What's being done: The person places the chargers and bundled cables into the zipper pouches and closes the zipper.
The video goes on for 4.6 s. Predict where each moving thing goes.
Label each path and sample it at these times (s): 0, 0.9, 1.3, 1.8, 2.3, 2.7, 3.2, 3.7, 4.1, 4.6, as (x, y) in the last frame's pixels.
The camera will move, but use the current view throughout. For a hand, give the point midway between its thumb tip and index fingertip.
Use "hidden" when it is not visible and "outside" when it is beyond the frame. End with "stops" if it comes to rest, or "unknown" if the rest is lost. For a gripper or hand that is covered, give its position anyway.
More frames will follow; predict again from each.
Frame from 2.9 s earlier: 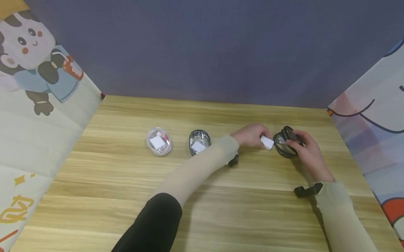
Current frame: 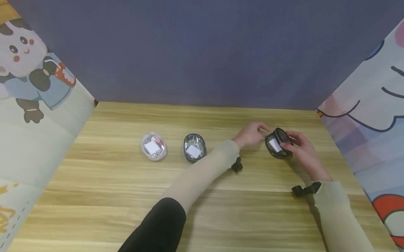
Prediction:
black zipper pouch with clear window: (278, 143) (278, 143) (277, 144) (277, 144) (277, 143) (280, 140) (275, 140) (263, 150) (260, 157) (261, 158)
white charger block: (275, 145) (275, 145) (275, 145) (275, 145) (274, 144) (276, 142) (272, 143) (262, 152) (258, 160) (259, 161)
left hand: (270, 133) (270, 138) (270, 138) (269, 139) (270, 139) (271, 133) (266, 126) (271, 131) (270, 143) (267, 141)
right hand: (288, 138) (284, 138) (282, 139) (282, 140) (281, 138) (283, 134) (277, 134) (272, 137) (266, 144) (265, 145)

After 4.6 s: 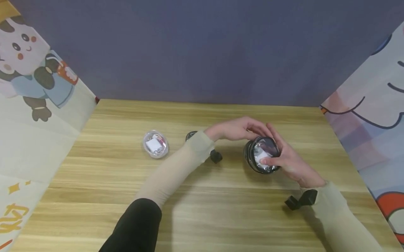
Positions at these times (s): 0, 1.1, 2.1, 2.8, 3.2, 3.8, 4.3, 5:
black zipper pouch with clear window: (263, 155) (279, 133) (275, 135) (264, 141) (261, 142) (256, 150) (249, 160) (249, 167)
white charger block: (261, 157) (275, 134) (272, 137) (260, 144) (257, 144) (252, 149) (246, 154) (248, 162)
left hand: (269, 138) (276, 158) (258, 140) (249, 135) (246, 137) (238, 145) (233, 150) (226, 161)
right hand: (267, 142) (283, 125) (282, 132) (267, 141) (263, 142) (257, 152) (255, 163) (257, 172)

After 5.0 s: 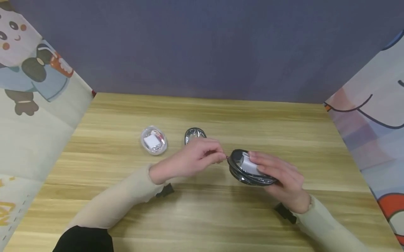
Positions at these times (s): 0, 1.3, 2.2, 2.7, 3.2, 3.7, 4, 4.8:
black zipper pouch with clear window: (251, 169) (249, 160) (245, 155) (244, 155) (245, 158) (246, 157) (250, 162) (246, 165)
white charger block: (250, 165) (247, 153) hidden hidden hidden hidden hidden hidden
left hand: (227, 161) (222, 162) (225, 162) (226, 162) (224, 162) (219, 158) (219, 159) (218, 162)
right hand: (259, 175) (255, 164) (248, 158) (246, 156) (248, 160) (250, 161) (255, 164) (251, 167)

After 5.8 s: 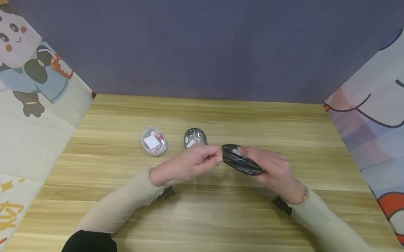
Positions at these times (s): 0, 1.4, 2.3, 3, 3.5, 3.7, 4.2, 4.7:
black zipper pouch with clear window: (241, 160) (246, 166) (243, 165) (242, 160) (240, 161) (241, 162) (245, 168) (244, 169)
right hand: (244, 161) (250, 166) (247, 168) (245, 160) (241, 161) (244, 163) (251, 170) (248, 171)

